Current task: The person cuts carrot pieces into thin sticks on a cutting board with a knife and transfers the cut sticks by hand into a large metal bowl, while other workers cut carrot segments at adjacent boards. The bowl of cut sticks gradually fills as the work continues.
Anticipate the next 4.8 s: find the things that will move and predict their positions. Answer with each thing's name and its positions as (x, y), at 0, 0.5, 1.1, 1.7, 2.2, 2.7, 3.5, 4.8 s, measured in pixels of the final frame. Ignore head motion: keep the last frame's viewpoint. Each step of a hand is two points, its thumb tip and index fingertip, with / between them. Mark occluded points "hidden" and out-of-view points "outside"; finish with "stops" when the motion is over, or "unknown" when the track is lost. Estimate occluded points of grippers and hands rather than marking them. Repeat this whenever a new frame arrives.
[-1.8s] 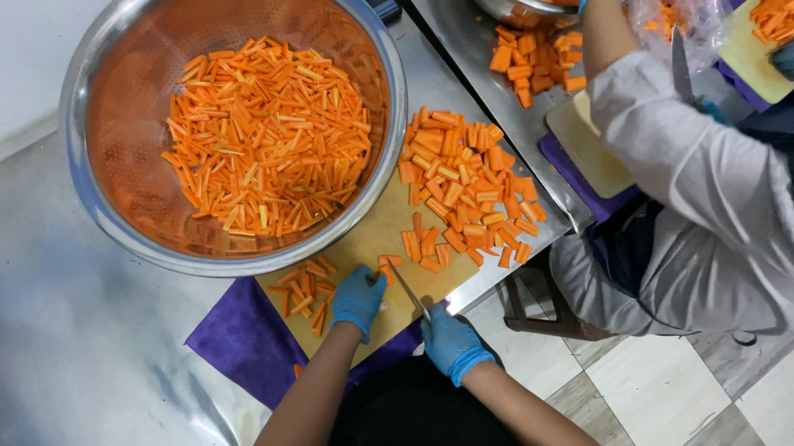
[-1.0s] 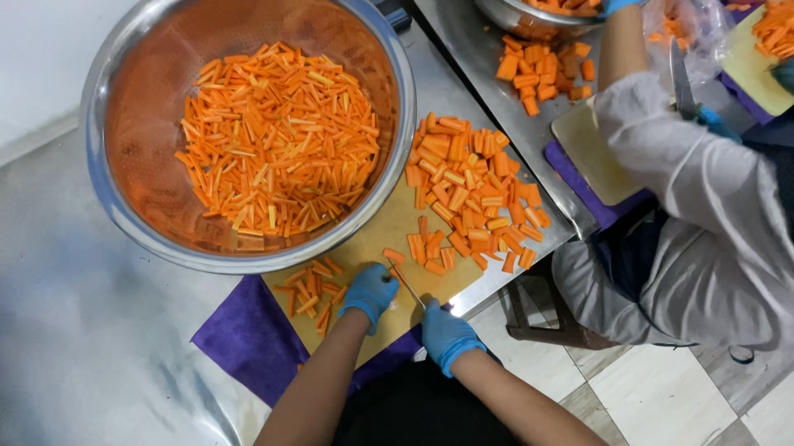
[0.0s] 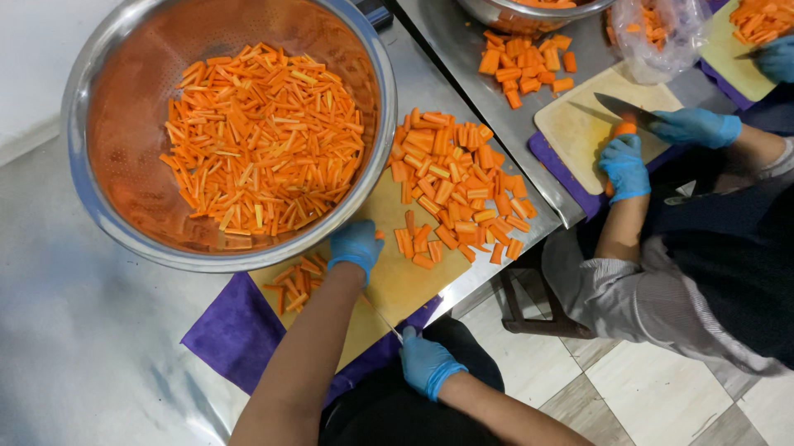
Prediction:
kitchen knife: (386, 322) (416, 288) (422, 301) (434, 275) (429, 297) (413, 293) (445, 291) (400, 286)
carrot slice: (378, 235) (399, 266) hidden hidden hidden hidden hidden hidden
carrot slice: (403, 242) (403, 242) (403, 242) (403, 242) (402, 270) (402, 268) hidden hidden
carrot slice: hidden hidden hidden hidden (418, 268) (418, 268) (418, 268) (386, 273)
left hand: (382, 236)/(373, 235) (406, 268)/(397, 268) (413, 287)/(414, 286) (354, 276)/(348, 270) (391, 261)/(382, 245) (398, 272)/(394, 251) (384, 278)/(379, 273) (391, 279)/(381, 279)
right hand: (405, 347)/(414, 338) (424, 314)/(434, 304) (437, 317)/(438, 309) (441, 297)/(449, 292) (437, 317)/(443, 307) (425, 312)/(426, 302) (454, 325)/(465, 320) (416, 311)/(422, 306)

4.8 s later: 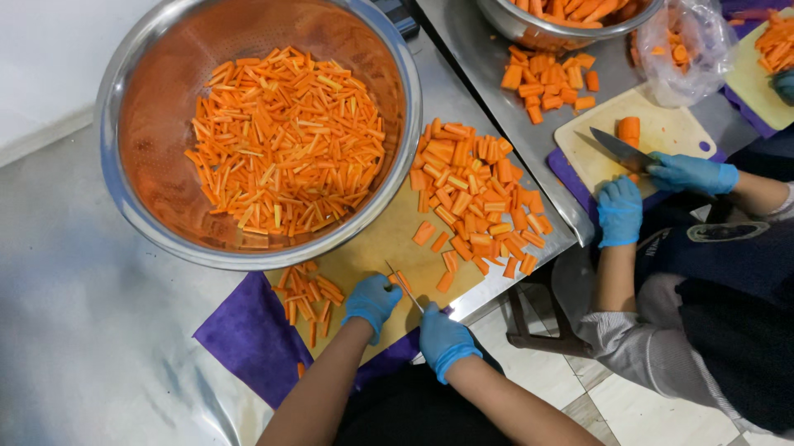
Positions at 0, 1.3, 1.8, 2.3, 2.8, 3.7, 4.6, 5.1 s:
kitchen knife: (411, 295) (428, 299) (424, 297) (418, 303) (417, 302) (451, 279) (458, 298) (436, 298)
carrot slice: (445, 281) (403, 272) (402, 270) (401, 274) (405, 274) hidden hidden hidden
carrot slice: hidden (426, 304) (426, 304) (426, 304) (426, 304) (426, 304) (426, 304) (423, 284)
left hand: (403, 287)/(392, 286) (410, 282)/(399, 278) (404, 271)/(391, 274) (401, 274)/(391, 275) (402, 273)/(392, 274) (372, 288)/(378, 284) (388, 297)/(387, 291) (428, 299)/(416, 279)
right hand: (426, 321)/(432, 316) (447, 336)/(455, 327) (438, 325)/(446, 321) (434, 328)/(446, 312) (434, 335)/(439, 325) (462, 308)/(474, 305) (467, 328)/(478, 325) (449, 329)/(457, 314)

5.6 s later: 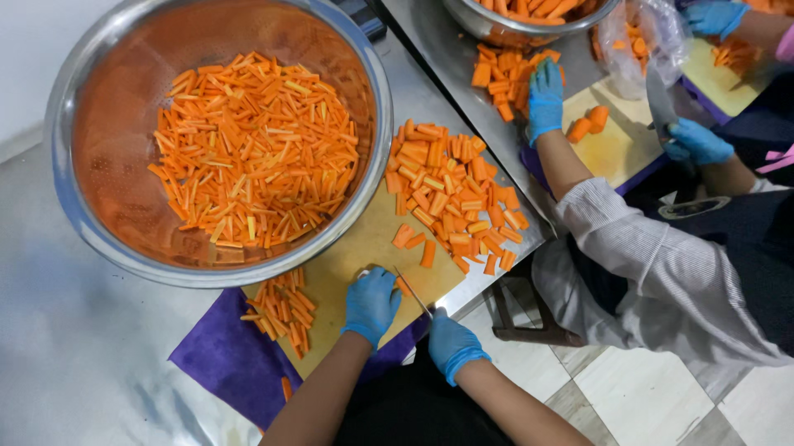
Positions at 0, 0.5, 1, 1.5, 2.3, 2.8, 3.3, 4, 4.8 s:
kitchen knife: (418, 300) (415, 302) (450, 235) (377, 266) (461, 324) (425, 303) (446, 311) (414, 303) (412, 295)
carrot slice: (428, 254) (428, 254) (428, 254) (428, 254) (428, 254) (428, 254) (428, 254) (383, 282) (375, 267)
left hand: (399, 293)/(392, 285) (401, 294)/(396, 286) (409, 299)/(422, 287) (375, 308)/(381, 298) (349, 320)/(345, 306) (391, 318)/(390, 303) (372, 298)/(367, 284) (401, 279)/(389, 282) (401, 284)/(392, 282)
right hand: (439, 330)/(441, 322) (432, 322)/(434, 319) (447, 268)/(459, 262) (395, 290)/(397, 274) (592, 148)/(601, 118) (439, 328)/(445, 309) (465, 345)/(469, 333) (427, 332)/(434, 320) (426, 324)/(432, 312)

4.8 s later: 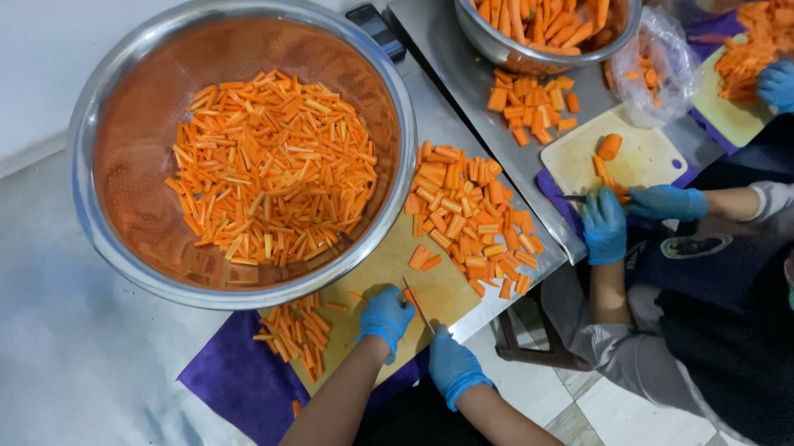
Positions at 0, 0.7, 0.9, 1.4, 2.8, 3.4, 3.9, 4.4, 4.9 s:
kitchen knife: (422, 313) (430, 306) (468, 295) (427, 293) (424, 324) (424, 324) (453, 300) (425, 295) (439, 320)
carrot slice: (409, 297) (464, 327) hidden hidden hidden hidden hidden hidden hidden
wide carrot slice: (419, 258) (419, 258) (419, 258) (408, 284) (416, 302) (418, 303) hidden hidden hidden
narrow carrot slice: (431, 263) (431, 263) (431, 263) (431, 263) (431, 263) (431, 263) (431, 263) (408, 297) (425, 306)
left hand: (412, 303)/(402, 300) (417, 298)/(414, 282) (420, 315)/(422, 308) (343, 307)/(346, 300) (415, 305)/(409, 314) (411, 306)/(408, 315) (432, 325)/(439, 304) (370, 307)/(367, 304) (416, 305)/(410, 303)
right hand: (436, 344)/(443, 332) (440, 336)/(447, 328) (469, 327)/(480, 323) (458, 318)/(455, 307) (439, 356)/(446, 336) (439, 355)/(447, 340) (463, 331)/(470, 323) (458, 319)/(455, 302) (453, 351)/(456, 334)

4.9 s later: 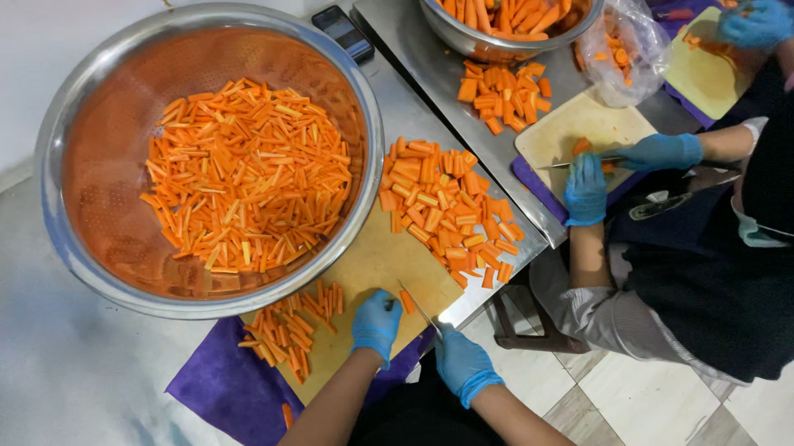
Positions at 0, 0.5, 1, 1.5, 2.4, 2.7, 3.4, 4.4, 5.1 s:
kitchen knife: (424, 313) (415, 317) (464, 283) (447, 306) (423, 324) (417, 311) (453, 233) (418, 314) (410, 314)
left hand: (399, 300)/(395, 299) (403, 301)/(396, 299) (384, 305)/(383, 301) (407, 216)/(389, 211) (412, 302)/(410, 313) (413, 302)/(400, 309) (363, 312)/(357, 303) (410, 305)/(396, 305) (407, 307)/(397, 304)
right hand: (439, 344)/(442, 326) (431, 349)/(436, 336) (471, 310)/(480, 298) (458, 338)/(465, 324) (434, 357)/(440, 350) (426, 343)/(433, 334) (447, 255)/(459, 247) (437, 343)/(442, 337) (435, 343)/(438, 334)

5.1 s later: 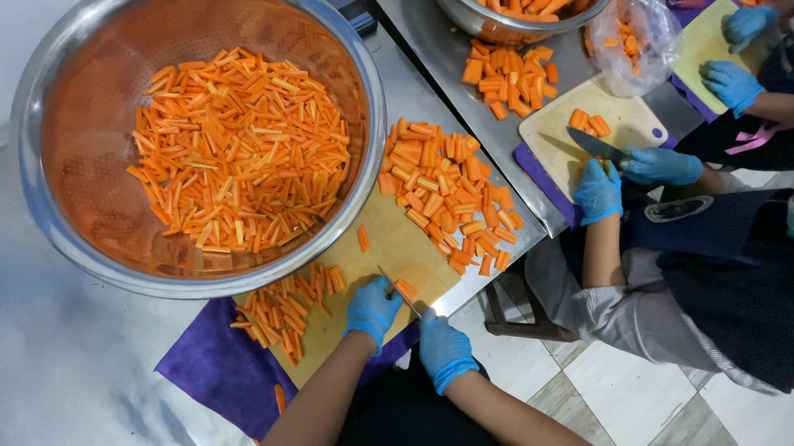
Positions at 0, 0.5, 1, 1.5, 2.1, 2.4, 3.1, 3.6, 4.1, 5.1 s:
kitchen knife: (404, 299) (425, 283) (445, 240) (416, 260) (405, 294) (405, 293) (401, 293) (409, 293) (452, 290) (432, 306)
carrot slice: hidden hidden hidden (432, 270) (429, 274) (429, 274) (429, 274) (429, 274) (418, 272) (400, 272)
left hand: (402, 292)/(391, 288) (422, 319)/(425, 309) (342, 291)/(345, 283) (396, 288)/(384, 293) (396, 281)/(384, 285) (394, 282)/(382, 285) (392, 284)/(382, 283) (396, 291)/(391, 275) (422, 285)/(415, 263) (337, 281)/(330, 277)
right hand: (428, 328)/(432, 320) (435, 303)/(440, 282) (451, 268)/(458, 252) (416, 292)/(428, 273) (428, 323)/(428, 315) (428, 313)/(428, 303) (420, 315)/(420, 303) (419, 313)/(424, 299) (466, 319)/(473, 311) (444, 334)/(449, 321)

